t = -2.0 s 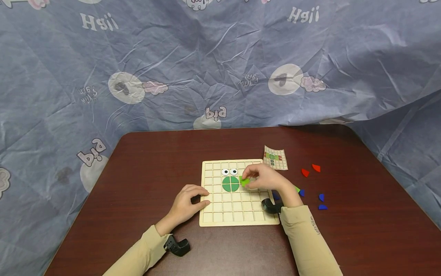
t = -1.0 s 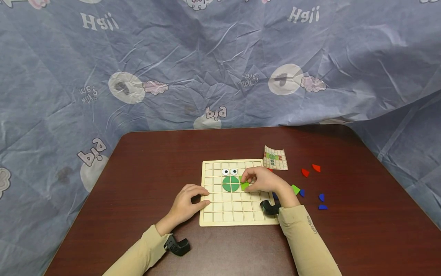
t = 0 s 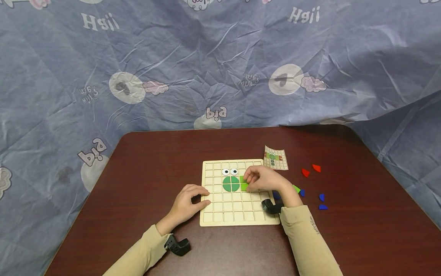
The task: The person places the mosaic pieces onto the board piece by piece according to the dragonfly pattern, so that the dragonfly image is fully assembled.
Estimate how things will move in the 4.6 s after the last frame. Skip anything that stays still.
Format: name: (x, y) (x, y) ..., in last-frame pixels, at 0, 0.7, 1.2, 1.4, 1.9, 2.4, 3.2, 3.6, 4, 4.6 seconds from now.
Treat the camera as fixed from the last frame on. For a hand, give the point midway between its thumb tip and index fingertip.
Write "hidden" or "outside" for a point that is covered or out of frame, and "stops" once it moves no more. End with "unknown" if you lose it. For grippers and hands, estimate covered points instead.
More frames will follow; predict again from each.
red quarter-circle tile: (270, 171) (270, 171) (270, 171) (270, 171) (270, 171) (270, 172) (268, 171) (265, 168) (260, 172) (254, 176)
right hand: (251, 185) (275, 168) (281, 167) (278, 169) (275, 172) (275, 174) (273, 172) (270, 170) (264, 172) (260, 176)

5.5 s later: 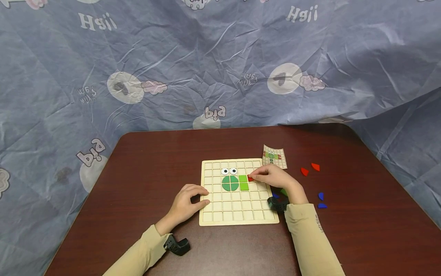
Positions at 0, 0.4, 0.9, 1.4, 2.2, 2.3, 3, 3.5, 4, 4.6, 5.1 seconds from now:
red quarter-circle tile: (305, 172) (305, 172) (305, 172) (305, 172) (305, 172) (305, 172) (305, 172) (305, 172) (304, 171) (303, 171) (294, 168)
right hand: (256, 178) (257, 176) (256, 177) (256, 178) (280, 164) (285, 163) (307, 164) (309, 169) (308, 170) (305, 170) (299, 168)

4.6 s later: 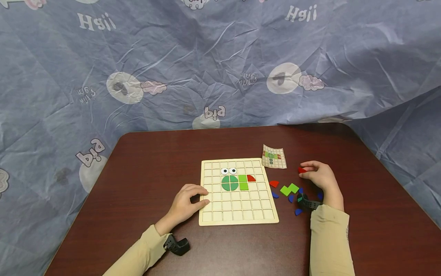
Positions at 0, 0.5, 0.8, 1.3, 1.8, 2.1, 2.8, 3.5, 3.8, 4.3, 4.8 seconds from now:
red quarter-circle tile: (302, 170) (293, 168) (290, 166) (281, 167) (264, 173) (261, 178) (254, 184) stops
right hand: (305, 169) (298, 168) (294, 167) (284, 166) (269, 173) (265, 176) (259, 181) (257, 183) (257, 184) (258, 182) (272, 169)

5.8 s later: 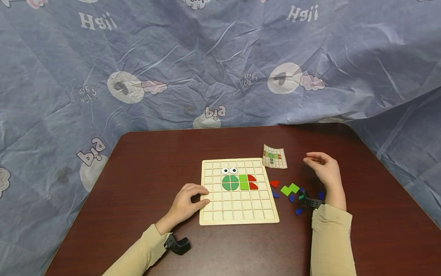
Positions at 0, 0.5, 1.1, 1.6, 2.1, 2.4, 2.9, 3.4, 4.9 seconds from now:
red quarter-circle tile: (316, 166) (316, 166) (316, 166) (316, 165) (317, 163) (314, 158) (304, 149) (281, 149) (211, 172)
right hand: (312, 156) (323, 160) (323, 164) (321, 164) (320, 162) (316, 157) (309, 148) (286, 146) (217, 169)

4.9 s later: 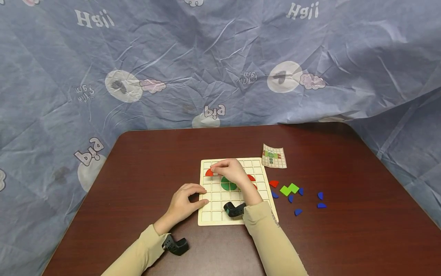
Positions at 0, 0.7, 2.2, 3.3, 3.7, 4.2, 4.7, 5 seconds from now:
right hand: (216, 169) (213, 175) (218, 170) (275, 160) (285, 170) (295, 178) (296, 184) (295, 184)

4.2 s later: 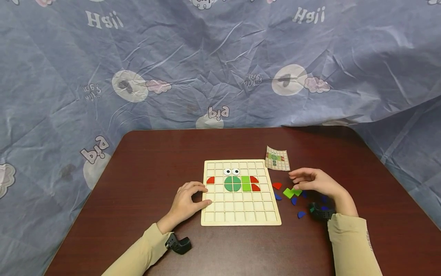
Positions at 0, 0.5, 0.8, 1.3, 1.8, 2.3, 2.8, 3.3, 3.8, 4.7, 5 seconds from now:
light green square tile: (297, 192) (296, 190) (295, 188) (294, 187) (291, 184) (292, 184) (289, 179) (269, 172) (250, 167) (220, 173) (220, 177)
right hand: (299, 181) (300, 187) (299, 186) (298, 185) (297, 184) (296, 185) (293, 181) (275, 170) (255, 165) (226, 171) (224, 173)

